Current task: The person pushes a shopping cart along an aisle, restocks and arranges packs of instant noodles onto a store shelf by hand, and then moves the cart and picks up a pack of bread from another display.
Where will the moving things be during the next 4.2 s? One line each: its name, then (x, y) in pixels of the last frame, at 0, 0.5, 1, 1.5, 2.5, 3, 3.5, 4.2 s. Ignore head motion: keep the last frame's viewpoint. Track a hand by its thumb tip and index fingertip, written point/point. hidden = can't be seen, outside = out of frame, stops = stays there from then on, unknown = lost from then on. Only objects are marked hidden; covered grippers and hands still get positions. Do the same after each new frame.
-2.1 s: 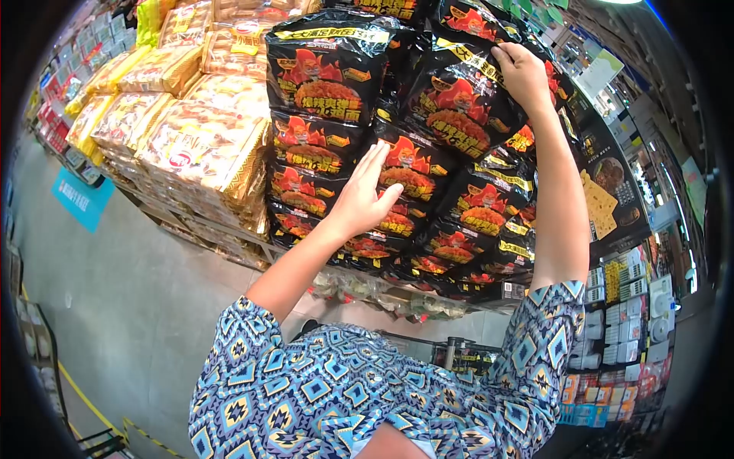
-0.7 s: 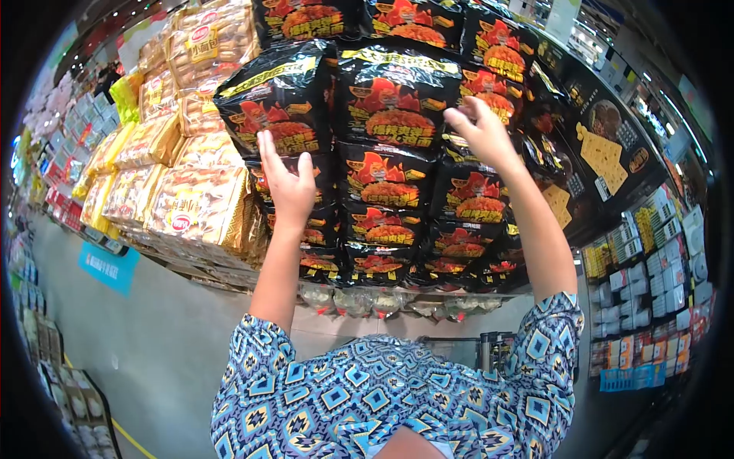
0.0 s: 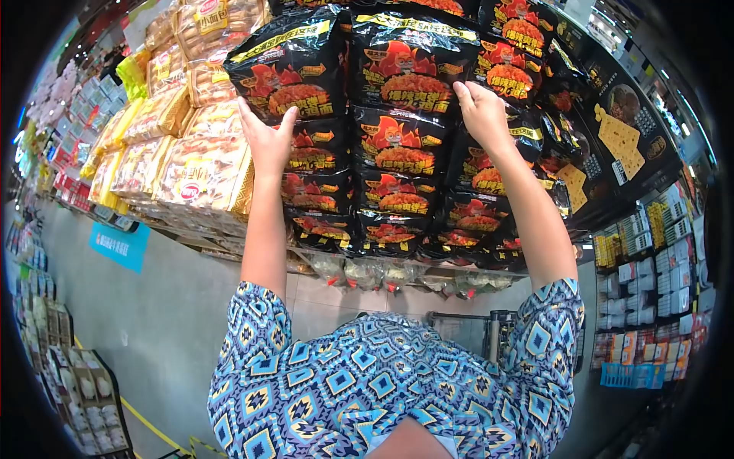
black instant noodle multipack: (411, 64) (416, 67) (415, 67) (390, 67) stops
left hand: (295, 110)/(240, 99) (305, 108)/(240, 99) (305, 111)/(243, 103) (369, 137)/(355, 106) (441, 82)/(421, 35) (417, 84)/(400, 33) (464, 123)/(450, 85) (503, 145)/(495, 103)
right hand: (455, 85)/(464, 99) (461, 85)/(465, 97) (448, 104)/(462, 94) (538, 226)/(533, 218) (531, 286)/(527, 280) (520, 273)/(516, 268) (513, 276)/(509, 270) (510, 285)/(506, 279)

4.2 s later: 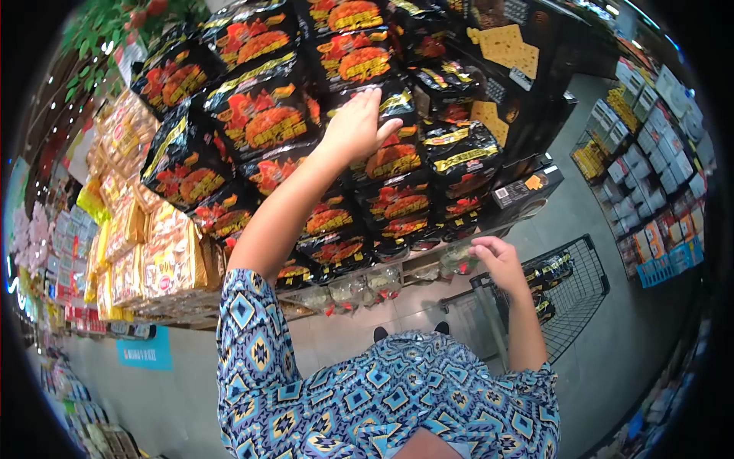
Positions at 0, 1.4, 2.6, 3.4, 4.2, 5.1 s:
black instant noodle multipack: hidden (545, 304) (536, 313) (537, 240) (410, 255) (425, 250)
left hand: (398, 122)/(375, 89) (399, 327)/(398, 319) (419, 332)/(417, 325) (454, 256)/(463, 260) (384, 253)/(421, 254) (407, 245)/(440, 249)
right hand: (478, 248)/(473, 243) (536, 328)/(534, 329) (538, 322)/(536, 326) (567, 242)/(573, 248) (424, 234)/(426, 227) (443, 229)/(444, 218)

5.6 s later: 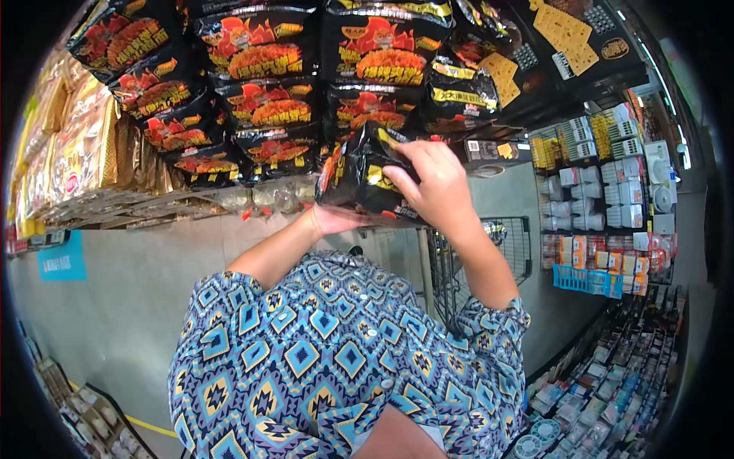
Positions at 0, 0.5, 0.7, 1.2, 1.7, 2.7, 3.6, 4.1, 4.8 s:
black instant noodle multipack: (373, 174) (376, 169) (375, 170) (409, 187) (488, 137) (492, 63) (486, 67) (499, 69) (495, 71)
left hand: (357, 178)/(386, 185) (361, 165)/(396, 174) (360, 165)/(395, 172) (375, 187)/(397, 201) (423, 167)/(443, 170) (446, 78)/(467, 104) (449, 124)/(447, 91) (455, 137)/(454, 93) (508, 77)/(529, 33)
right hand: (394, 170)/(405, 147) (420, 155)/(421, 140) (418, 153)/(417, 140) (468, 181)/(469, 173) (554, 137)/(555, 130) (535, 39)/(535, 29) (493, 100)/(524, 99) (502, 92)/(533, 76) (505, 77)/(542, 37)

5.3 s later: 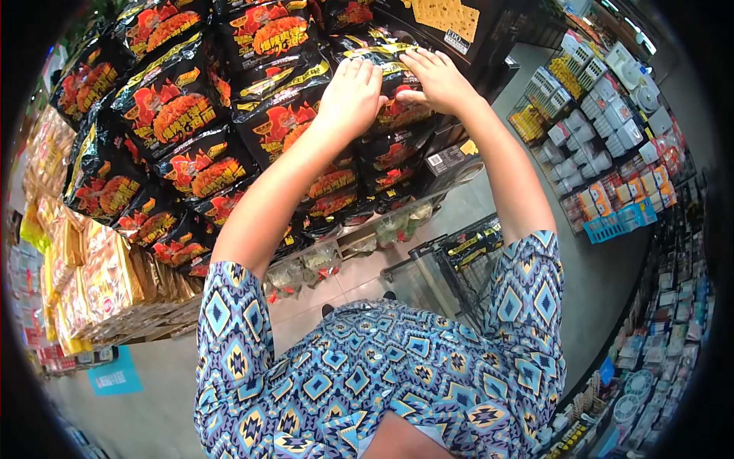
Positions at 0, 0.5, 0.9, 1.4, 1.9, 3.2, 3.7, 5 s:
black instant noodle multipack: hidden hidden (501, 228) (501, 228) (501, 228) (501, 228) (502, 227) (495, 214)
left hand: (383, 98)/(377, 69) (379, 95)/(375, 66) (383, 244)/(385, 236) (277, 319)/(279, 322) (302, 288)/(305, 290) (320, 298)/(318, 305) (330, 297)/(326, 303) (379, 229)/(387, 235)
right hand: (400, 95)/(404, 55) (409, 110)/(434, 81) (391, 139)/(434, 112) (381, 149)/(430, 125) (391, 137)/(438, 119) (486, 255)/(484, 258) (498, 232)/(497, 240) (525, 208)/(532, 215)

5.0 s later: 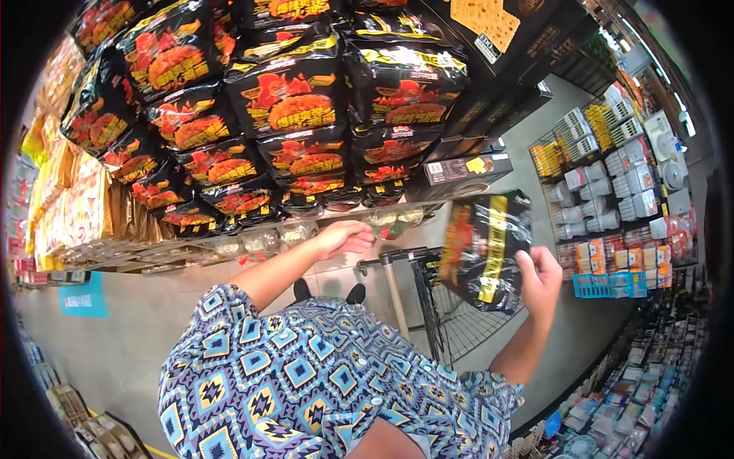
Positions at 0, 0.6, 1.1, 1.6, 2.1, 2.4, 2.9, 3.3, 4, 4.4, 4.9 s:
black instant noodle multipack: (485, 250) (318, 230) (311, 222) (302, 219) (294, 84) outside outside outside (303, 1) (305, 3) (305, 7)
left hand: (361, 225)/(368, 233) (316, 221)/(336, 219) (309, 203)/(338, 200) (303, 211)/(331, 209) (294, 213)/(327, 216) (275, 177)/(293, 160) (254, 116)/(239, 73) (261, 114)/(247, 71) (278, 137)/(266, 97) (277, 136)/(266, 97) (268, 156)/(267, 131)
right hand: (520, 253)/(525, 262) (345, 210)/(354, 213) (352, 197)/(360, 195) (336, 201)/(340, 197) outside outside outside outside (343, 35)/(360, 15) (344, 37)/(360, 21) (356, 34)/(372, 7)

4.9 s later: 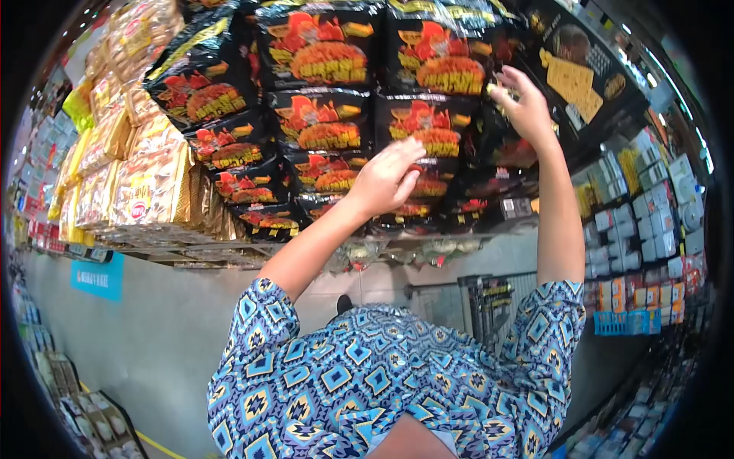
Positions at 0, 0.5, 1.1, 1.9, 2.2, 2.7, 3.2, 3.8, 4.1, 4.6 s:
wire shopping cart: (487, 310) (487, 310) (530, 307) (520, 310) (515, 311) (510, 312) (504, 312) (494, 307) stops
left hand: (415, 176)/(420, 154) (334, 305)/(329, 304) (340, 281)/(340, 285) (336, 286)/(334, 290) (335, 289)/(332, 292) (336, 283)/(333, 288) (334, 302)/(331, 304) (307, 312)/(306, 314) (307, 301)/(306, 303) (316, 298)/(314, 299)
right hand: (494, 92)/(504, 71) (490, 283)/(495, 281) (459, 301)/(467, 306) (418, 304)/(426, 308) (412, 305)/(420, 307) (408, 307)/(416, 305) (400, 306)/(407, 304) (392, 308)/(399, 304) (400, 308)/(409, 302) (398, 301)/(403, 295)

